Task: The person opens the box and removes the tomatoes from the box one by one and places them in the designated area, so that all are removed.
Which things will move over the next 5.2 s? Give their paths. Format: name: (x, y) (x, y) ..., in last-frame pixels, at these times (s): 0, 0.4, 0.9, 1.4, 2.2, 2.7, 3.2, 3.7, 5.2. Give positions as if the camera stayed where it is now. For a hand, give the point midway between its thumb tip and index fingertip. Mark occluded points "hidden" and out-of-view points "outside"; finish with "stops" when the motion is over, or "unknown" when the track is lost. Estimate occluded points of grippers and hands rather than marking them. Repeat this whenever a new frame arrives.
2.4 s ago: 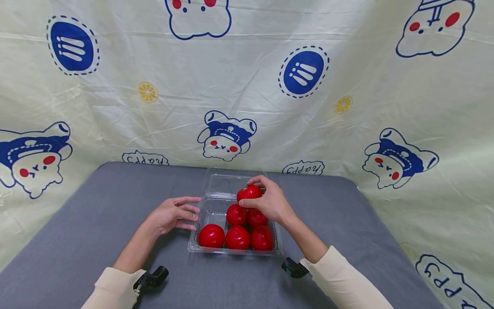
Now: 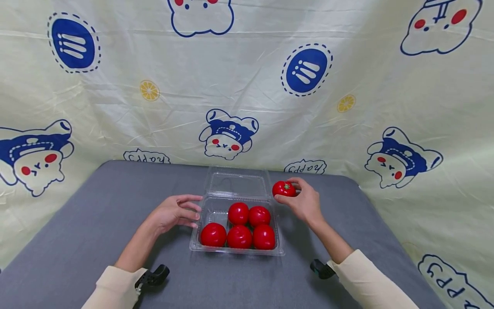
red tomato: (283, 191) (288, 197) (290, 199) stops
right hand: (291, 188) (295, 193) (298, 196) (300, 196) (299, 197) (300, 197) (300, 197) (299, 190) (261, 198)

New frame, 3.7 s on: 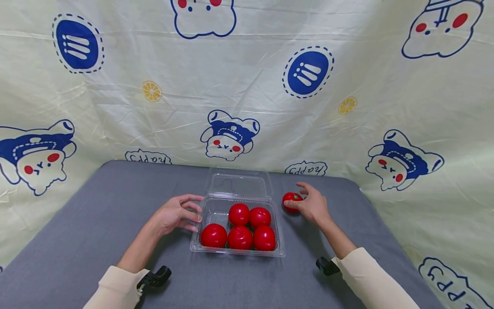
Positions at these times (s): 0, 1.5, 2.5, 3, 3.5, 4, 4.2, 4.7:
right hand: (300, 191) (261, 199) (249, 207) (249, 209) (246, 210) (243, 211) stops

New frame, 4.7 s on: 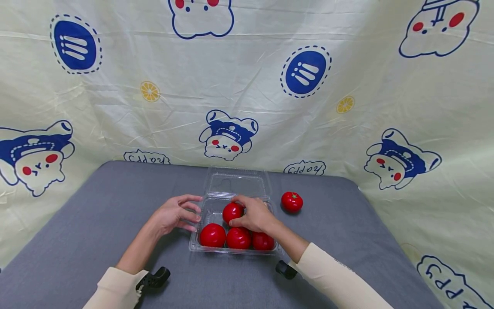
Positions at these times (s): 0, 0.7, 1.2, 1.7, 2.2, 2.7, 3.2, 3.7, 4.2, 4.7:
red tomato: (233, 214) (233, 214) (232, 214) (233, 211) (238, 204) (242, 199) (246, 198) (252, 196) (259, 195) (263, 194)
right hand: (240, 211) (240, 212) (239, 212) (240, 209) (244, 201) (248, 196) (251, 194) (257, 191) (267, 192) (270, 191)

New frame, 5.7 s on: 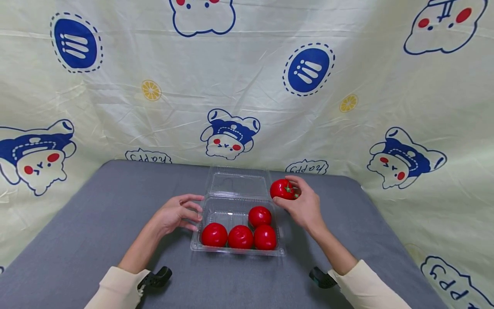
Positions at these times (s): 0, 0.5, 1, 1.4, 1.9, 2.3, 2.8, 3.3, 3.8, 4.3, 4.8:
red tomato: (283, 191) (292, 188) (306, 187) (317, 189) (322, 197) (321, 201) (319, 202) stops
right hand: (289, 188) (298, 183) (313, 181) (325, 184) (328, 191) (327, 195) (325, 196) stops

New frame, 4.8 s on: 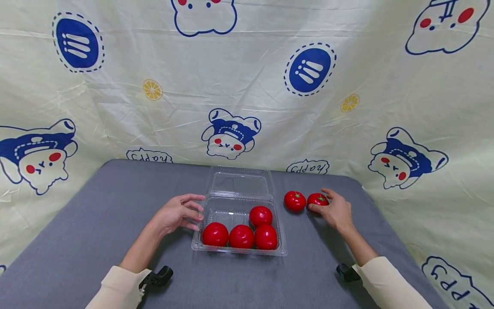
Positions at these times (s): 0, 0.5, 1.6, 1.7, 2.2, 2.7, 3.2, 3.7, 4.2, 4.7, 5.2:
right hand: (324, 196) (318, 190) (289, 195) (287, 195) (275, 198) (267, 205) (265, 207) (264, 209) (263, 210) stops

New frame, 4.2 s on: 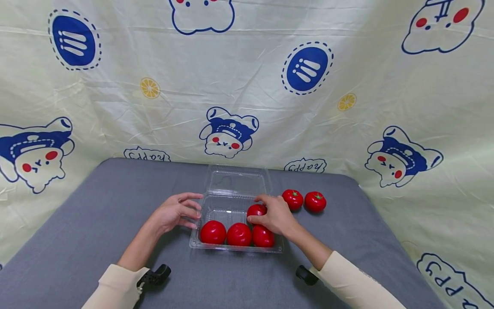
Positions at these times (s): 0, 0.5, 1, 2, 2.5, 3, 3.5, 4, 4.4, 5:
red tomato: (257, 215) (257, 214) (255, 214) (254, 216) (253, 215) (253, 215) (251, 214) (251, 209) (254, 206) (258, 203)

